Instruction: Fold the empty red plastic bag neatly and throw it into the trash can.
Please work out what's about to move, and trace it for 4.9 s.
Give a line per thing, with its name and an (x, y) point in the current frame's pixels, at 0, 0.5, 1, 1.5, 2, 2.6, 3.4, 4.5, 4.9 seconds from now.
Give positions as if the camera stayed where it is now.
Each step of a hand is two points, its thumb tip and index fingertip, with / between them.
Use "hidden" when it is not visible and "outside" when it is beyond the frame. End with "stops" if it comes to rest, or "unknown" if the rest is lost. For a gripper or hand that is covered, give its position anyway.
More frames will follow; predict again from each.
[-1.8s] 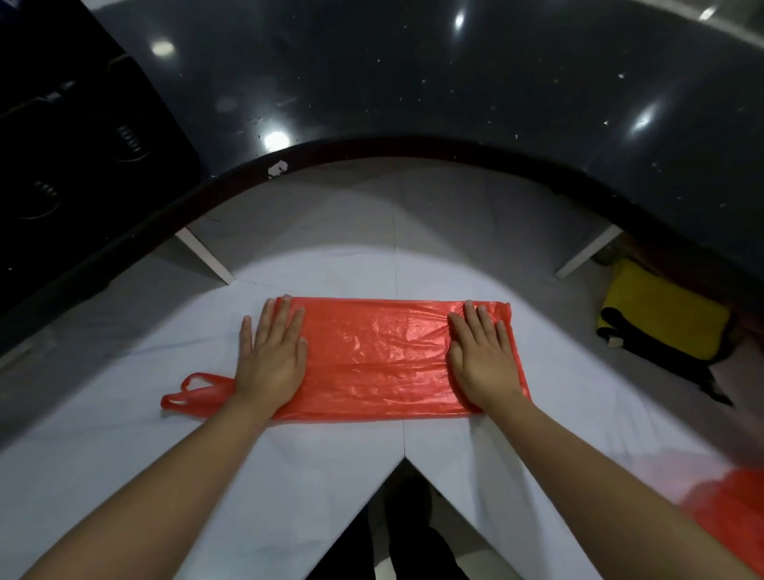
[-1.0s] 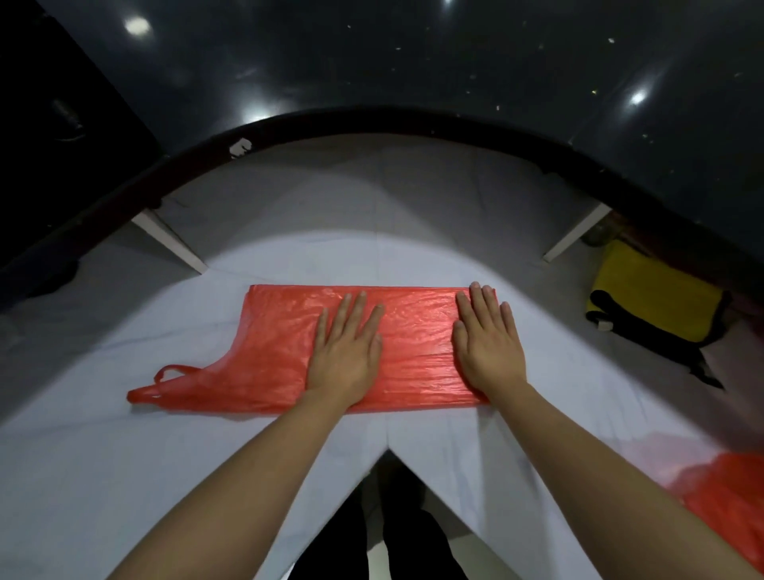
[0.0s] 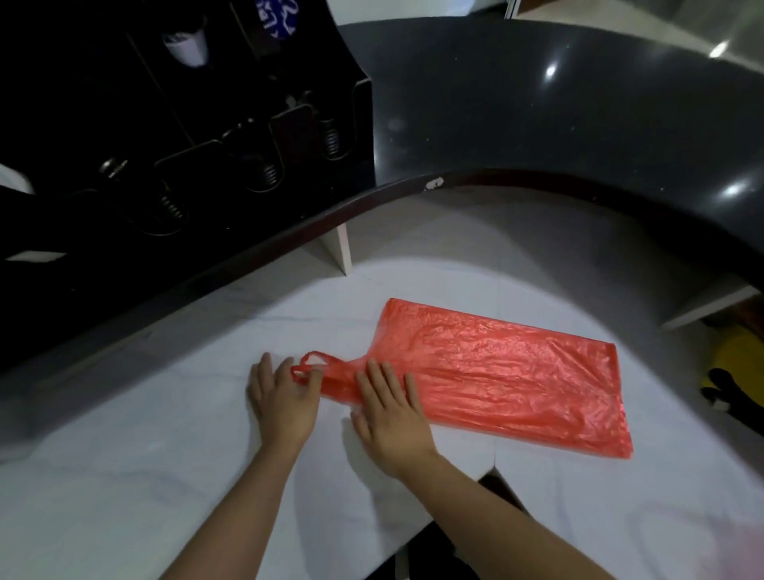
red plastic bag: (483, 378) (486, 376) (494, 380) (496, 381) (479, 379) (458, 365) (475, 374) (483, 382) (493, 379)
left hand: (312, 370)/(290, 362) (351, 363)/(334, 353) (366, 413)/(380, 365) (366, 390)/(352, 372) (363, 380)/(361, 389) (380, 345)/(375, 335) (429, 347)/(434, 334) (511, 456)/(520, 422) (511, 427)/(514, 417)
right hand: (358, 411)/(363, 373) (378, 411)/(376, 369) (422, 414)/(429, 370) (409, 429)/(409, 393) (458, 378)/(468, 342) (456, 367)/(466, 336) (495, 382)/(503, 352) (545, 436)/(535, 400) (563, 428)/(558, 388)

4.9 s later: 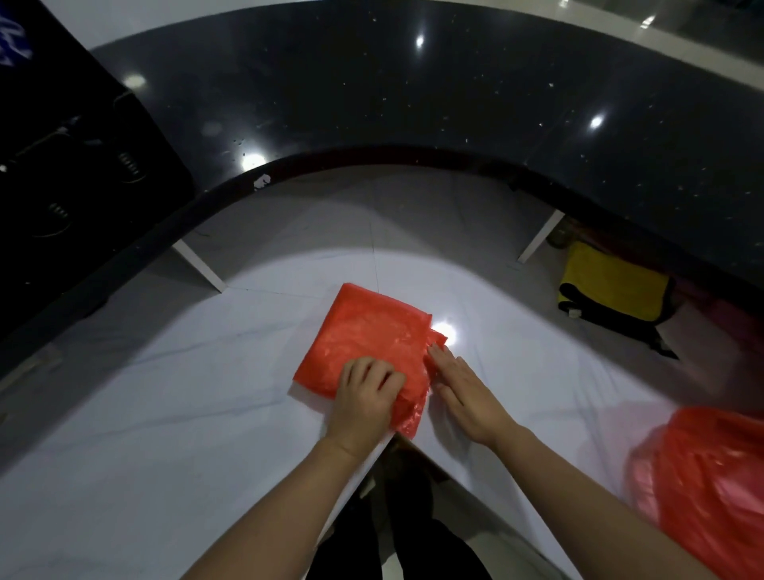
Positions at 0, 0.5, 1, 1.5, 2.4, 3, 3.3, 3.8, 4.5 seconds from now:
red plastic bag: (370, 352) (375, 355) (375, 353) (377, 355) (378, 357) (387, 373) stops
left hand: (394, 390)/(396, 380) (411, 436)/(406, 393) (370, 414)/(377, 386) (382, 423)/(385, 407) (372, 395)/(378, 382) (394, 391)/(389, 349) (381, 382)/(375, 341) (351, 360)/(343, 333) (352, 350)/(351, 319)
right hand: (439, 377)/(428, 343) (447, 359)/(451, 332) (409, 387)/(411, 350) (412, 389)/(411, 353) (399, 390)/(406, 354) (404, 373)/(406, 342) (397, 366)/(403, 334) (410, 359)/(424, 329) (417, 353)/(425, 321)

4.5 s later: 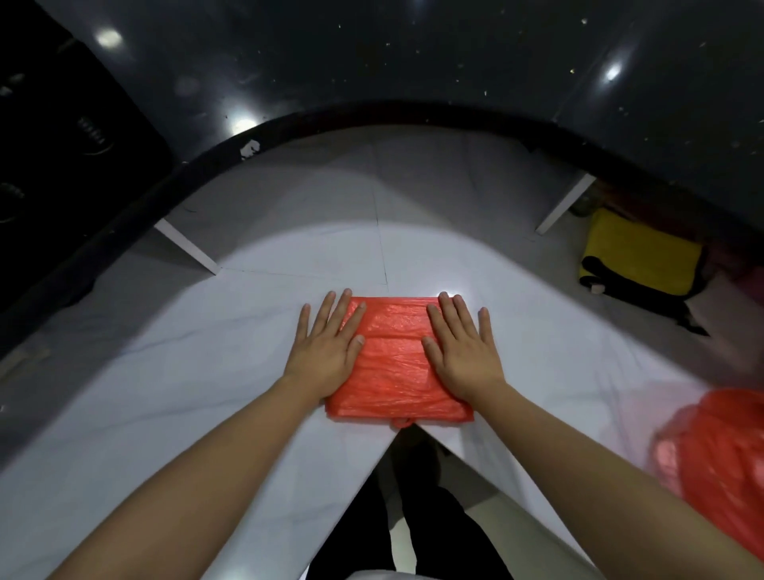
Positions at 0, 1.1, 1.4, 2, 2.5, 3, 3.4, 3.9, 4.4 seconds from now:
red plastic bag: (398, 359) (399, 407) (398, 397) (397, 356) (386, 362) (388, 366) (387, 362) (391, 364) (377, 353)
left hand: (359, 335)/(356, 301) (368, 496)/(369, 427) (347, 467)/(357, 424) (355, 379)/(354, 339) (369, 370)/(360, 336) (370, 370)/(359, 335) (370, 370)/(358, 332) (365, 364)/(355, 330) (478, 360)/(468, 376)
right hand: (429, 336)/(436, 302) (455, 467)/(432, 420) (449, 438)/(442, 398) (430, 357)/(444, 313) (386, 359)/(385, 325) (386, 359)/(383, 328) (388, 359)/(387, 324) (404, 354)/(405, 321) (619, 367)/(606, 352)

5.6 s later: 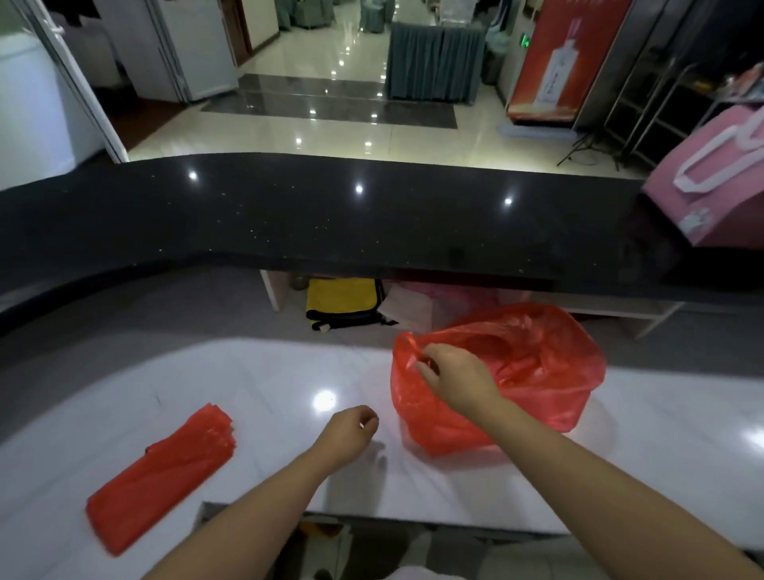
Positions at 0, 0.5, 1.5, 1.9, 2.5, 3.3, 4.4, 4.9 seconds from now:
red plastic bag: (501, 373) (517, 382) (303, 406) (316, 417) (317, 418) (329, 412) (335, 420) (336, 422)
left hand: (372, 419)/(376, 425) (450, 421)/(454, 426) (218, 498)/(205, 468) (224, 511)/(232, 486) (227, 492)/(244, 496) (203, 504)/(206, 501) (204, 508)/(210, 508) (209, 520)/(216, 520)
right hand: (418, 365)/(427, 367) (504, 391)/(508, 389) (441, 461)/(440, 457) (436, 475)/(442, 452) (447, 464)/(439, 470) (481, 456)/(475, 456) (491, 471)/(484, 470) (493, 473)/(483, 472)

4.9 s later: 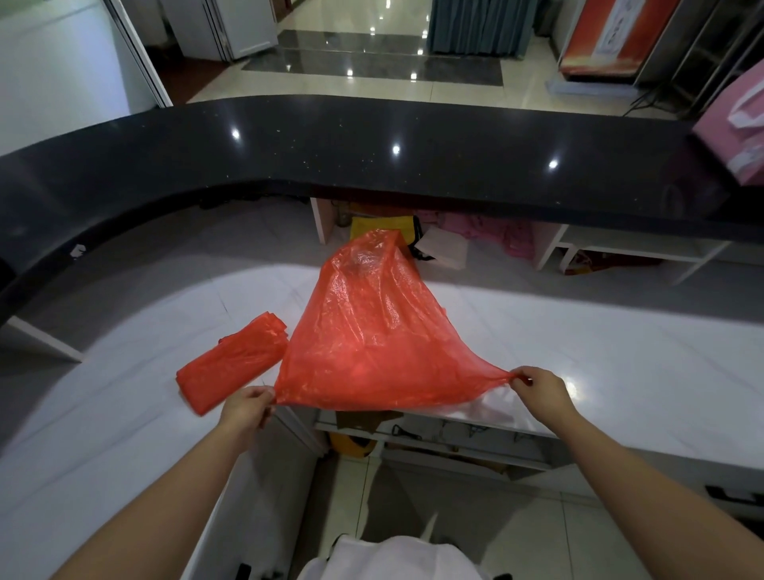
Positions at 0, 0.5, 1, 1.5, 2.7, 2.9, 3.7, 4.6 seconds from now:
red plastic bag: (376, 334) (372, 329) (359, 342) (360, 344) (369, 348) (367, 349) (361, 346) (395, 333)
left hand: (272, 395)/(276, 397) (258, 375)/(264, 379) (239, 383)/(236, 383) (275, 329)/(277, 321) (361, 274)/(373, 273) (354, 283)/(373, 270) (347, 282)/(359, 278) (439, 289)/(444, 283)
right hand: (515, 381)/(506, 381) (508, 375)/(499, 379) (529, 377)/(520, 370) (464, 309)/(470, 324) (428, 310)/(421, 309) (406, 302)/(411, 280) (437, 285)/(432, 284) (471, 277)/(471, 272)

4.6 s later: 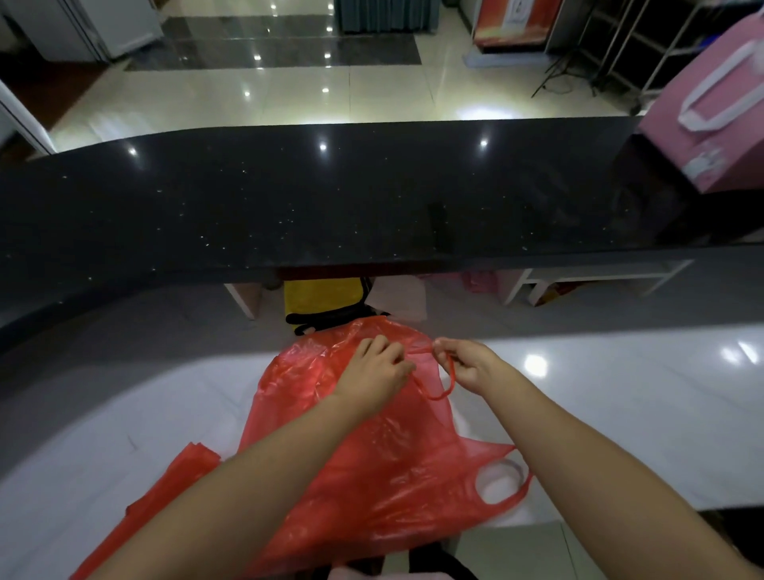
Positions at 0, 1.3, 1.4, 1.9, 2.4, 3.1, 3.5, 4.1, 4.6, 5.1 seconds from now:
red plastic bag: (362, 445) (352, 441) (352, 441) (337, 443) (337, 463) (342, 464) (343, 464) (358, 452) (381, 465) (406, 495)
left hand: (405, 379)/(410, 367) (266, 366)/(276, 354) (270, 373)/(279, 358) (253, 379)/(255, 373) (253, 361)/(262, 376) (262, 374)/(267, 380) (255, 379)/(262, 385) (255, 331)/(259, 331) (323, 321)/(329, 326) (310, 466)/(316, 463)
right hand: (438, 347)/(437, 342) (482, 365)/(474, 366) (481, 367)/(473, 367) (501, 366)/(494, 369) (504, 363)/(495, 362) (508, 359)/(499, 356) (514, 361)/(505, 359) (529, 353)/(526, 327) (325, 331)/(335, 324) (384, 339)/(384, 343)

